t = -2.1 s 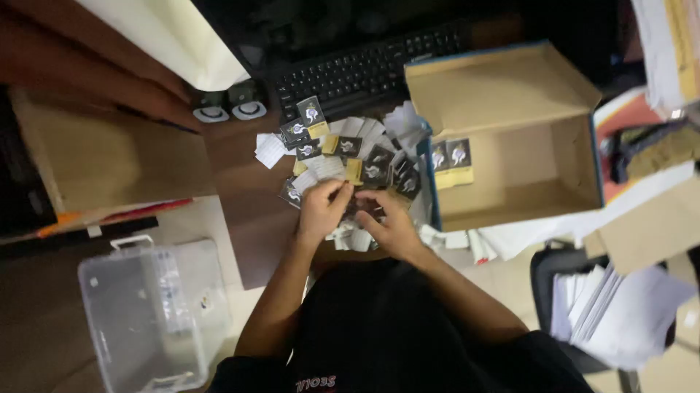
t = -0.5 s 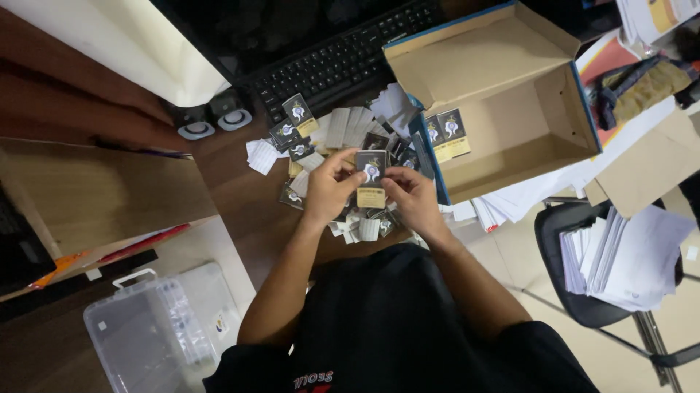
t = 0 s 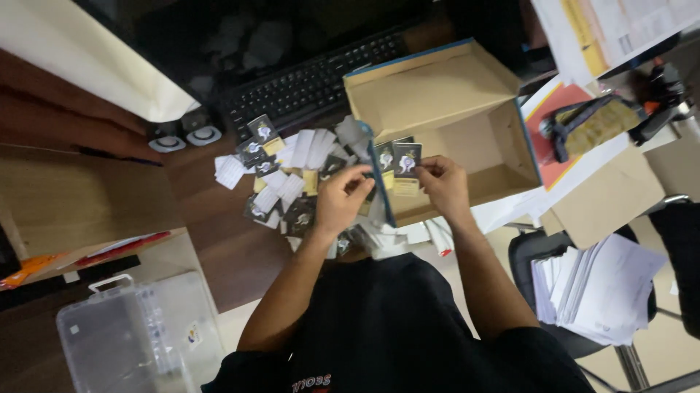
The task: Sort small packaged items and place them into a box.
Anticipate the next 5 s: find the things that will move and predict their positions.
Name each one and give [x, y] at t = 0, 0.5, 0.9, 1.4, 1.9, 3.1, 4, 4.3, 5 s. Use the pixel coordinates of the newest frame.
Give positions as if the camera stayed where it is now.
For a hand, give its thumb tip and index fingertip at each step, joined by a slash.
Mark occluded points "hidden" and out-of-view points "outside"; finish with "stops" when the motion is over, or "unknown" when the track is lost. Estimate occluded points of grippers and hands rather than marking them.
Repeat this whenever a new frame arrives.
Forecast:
black and yellow packet: [406, 168] [414, 156] [407, 157] stops
black and yellow packet: hidden hidden hidden hidden hidden hidden [302, 149] [323, 179] [324, 200]
left hand: [372, 183]/[369, 170] [441, 201]/[442, 185] [434, 203]/[425, 185] [429, 200]/[418, 183] [422, 176]/[421, 170] [299, 163]/[293, 144] [287, 167]/[285, 149] [304, 196]/[303, 178] [323, 228]/[314, 177]
right hand: [418, 169]/[418, 166] [419, 158]/[421, 156] [413, 159]/[417, 149] [410, 159]/[412, 149] [421, 156]/[421, 147] [316, 219]/[319, 212] [327, 202]/[329, 188] [328, 185]/[326, 193] [334, 198]/[332, 200]

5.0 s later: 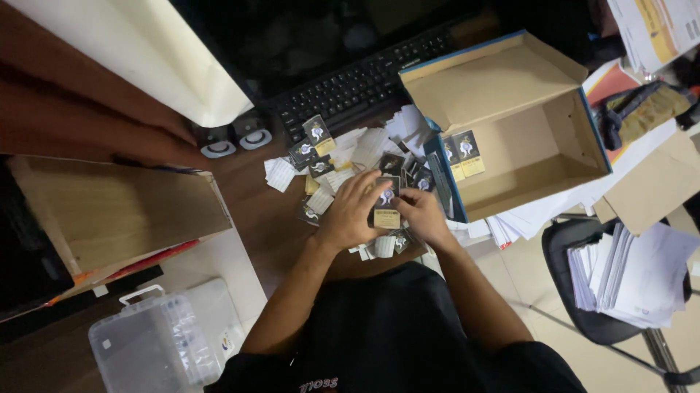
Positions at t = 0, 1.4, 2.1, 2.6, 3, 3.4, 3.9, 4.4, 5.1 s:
black and yellow packet: [386, 203] [399, 191] [492, 154] [474, 151] stops
left hand: [393, 232]/[388, 180] [405, 232]/[381, 162] [491, 199]/[490, 167] [493, 200]/[489, 168] [494, 200]/[484, 172] [493, 199]/[483, 171] [493, 191]/[485, 169] [443, 179]/[450, 166] [368, 160]/[359, 141]
right hand: [394, 201]/[390, 202] [409, 199]/[402, 182] [489, 161]/[487, 158] [471, 155]/[469, 155] [469, 156]/[468, 148] [468, 156]/[467, 147] [473, 156]/[473, 148] [470, 187]/[466, 188] [408, 229]/[405, 235]

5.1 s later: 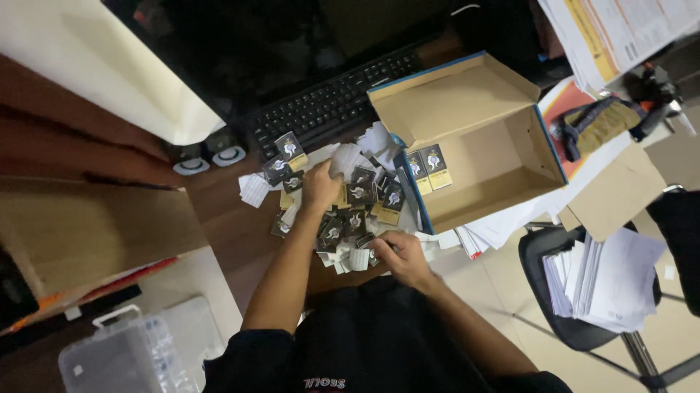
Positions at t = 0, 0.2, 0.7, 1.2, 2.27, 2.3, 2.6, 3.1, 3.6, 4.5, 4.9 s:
black and yellow packet: [346, 160] [346, 160] [340, 170] [348, 194] [376, 222] [376, 221] [371, 218] [358, 226] [372, 228] [435, 206] [416, 211]
left hand: [341, 175]/[332, 157] [342, 177]/[335, 159] [327, 173]/[326, 166] [332, 200]/[335, 193] [362, 229]/[365, 222] [360, 227]/[363, 220] [362, 226]/[362, 219] [353, 225]/[351, 219] [360, 225]/[361, 219] [425, 203]/[428, 204] [407, 205]/[408, 200]
right hand: [377, 243]/[375, 249] [377, 243]/[374, 245] [372, 241]/[369, 244] [374, 219]/[371, 205] [403, 216]/[396, 217] [403, 212]/[400, 216] [391, 212]/[387, 212] [375, 217]/[371, 217] [387, 215]/[378, 214] [450, 194]/[445, 194] [430, 212]/[427, 212]

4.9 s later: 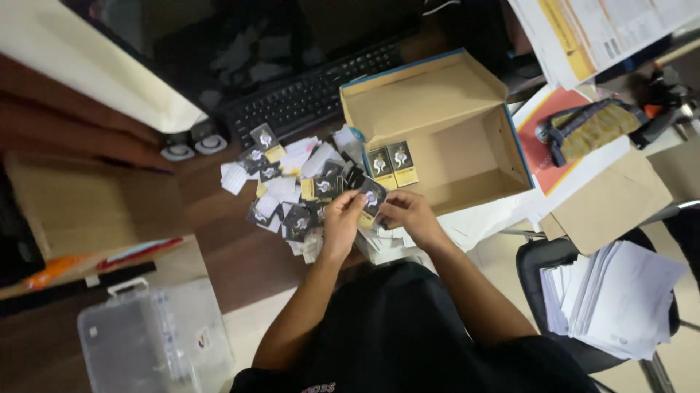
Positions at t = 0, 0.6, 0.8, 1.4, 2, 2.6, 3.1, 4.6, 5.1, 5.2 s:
black and yellow packet: [370, 203] [437, 176] [445, 168] [399, 186] [265, 243] [255, 243] [248, 243] stops
black and yellow packet: [319, 159] [319, 159] [319, 159] [319, 159] [319, 159] [319, 159] [329, 154] [268, 268] [265, 262] [265, 258]
left hand: [364, 197]/[367, 192] [427, 193]/[428, 186] [446, 183]/[443, 166] [421, 214]/[402, 189] [270, 252]/[257, 241] [278, 230]/[262, 215] [326, 169]/[319, 154] [273, 283]/[280, 288] [280, 278]/[285, 284] [280, 272]/[285, 278]
right hand: [384, 205]/[383, 205] [447, 177]/[450, 166] [454, 167]/[459, 154] [411, 192]/[410, 178] [278, 241]/[272, 229] [302, 241]/[301, 229] [347, 223]/[345, 214] [273, 262]/[277, 264] [273, 260]/[277, 255] [274, 254]/[278, 245]

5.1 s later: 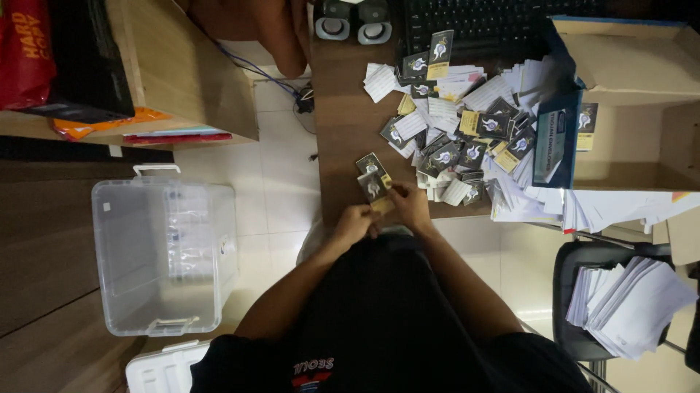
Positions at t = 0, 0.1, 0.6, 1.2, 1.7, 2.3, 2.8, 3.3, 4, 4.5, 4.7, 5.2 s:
black and yellow packet: [375, 192] [376, 188] [371, 179] [366, 171] [367, 169] [369, 168] [360, 163] [360, 163] [360, 163] [360, 163] [360, 163] hidden
black and yellow packet: [487, 94] [487, 94] [487, 94] [487, 94] [487, 94] [487, 94] [487, 94] [489, 94] [461, 126] [415, 166] [385, 176] [360, 166]
left hand: [380, 213]/[381, 221] [381, 207]/[382, 214] [375, 196]/[376, 203] [361, 177]/[348, 156] [362, 173]/[356, 147] [366, 160]/[360, 139] [459, 118]/[457, 109] [475, 107]/[479, 89] [443, 124]/[445, 118] [405, 173]/[399, 163] [376, 178]/[369, 158] [355, 168]/[350, 147]
right hand: [387, 192]/[387, 188] [389, 186]/[391, 178] [383, 181]/[384, 170] [378, 168]/[379, 150] [376, 167]/[378, 148] [387, 170]/[392, 151] [466, 154]/[463, 146] [495, 164]/[490, 155] [475, 152]/[469, 143] [423, 162]/[423, 157] [392, 173]/[393, 168] [373, 173]/[376, 166]

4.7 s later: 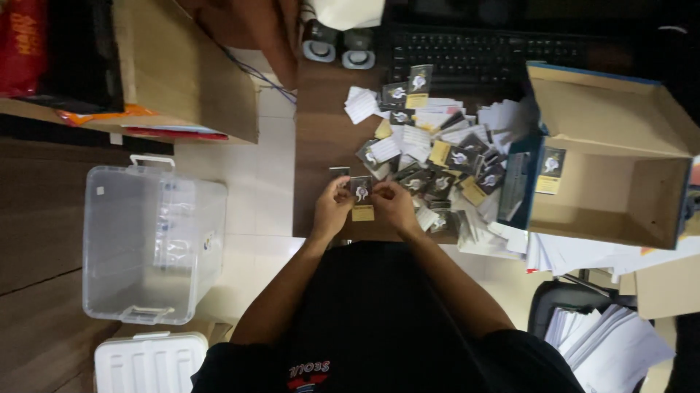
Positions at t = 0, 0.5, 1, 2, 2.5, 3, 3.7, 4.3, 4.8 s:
black and yellow packet: [362, 198] [339, 185] [343, 186] [340, 189] [344, 190] [345, 180] stops
black and yellow packet: [418, 86] [418, 86] [418, 86] [418, 86] [418, 86] [418, 86] [433, 119] [387, 190] [351, 202]
left hand: [354, 198]/[349, 179] [335, 187]/[332, 166] [338, 214]/[343, 190] [334, 204]/[331, 193] [334, 191]/[333, 173] [395, 107]/[394, 102] [435, 117]/[438, 109] [399, 203]/[392, 169] [356, 217]/[356, 183]
right hand: [372, 195]/[373, 190] [354, 193]/[358, 187] [358, 199]/[361, 196] [351, 197]/[357, 193] [353, 193]/[359, 190] [411, 183]/[411, 177] [447, 187]/[447, 182] [393, 186]/[395, 181] [363, 197]/[363, 193]

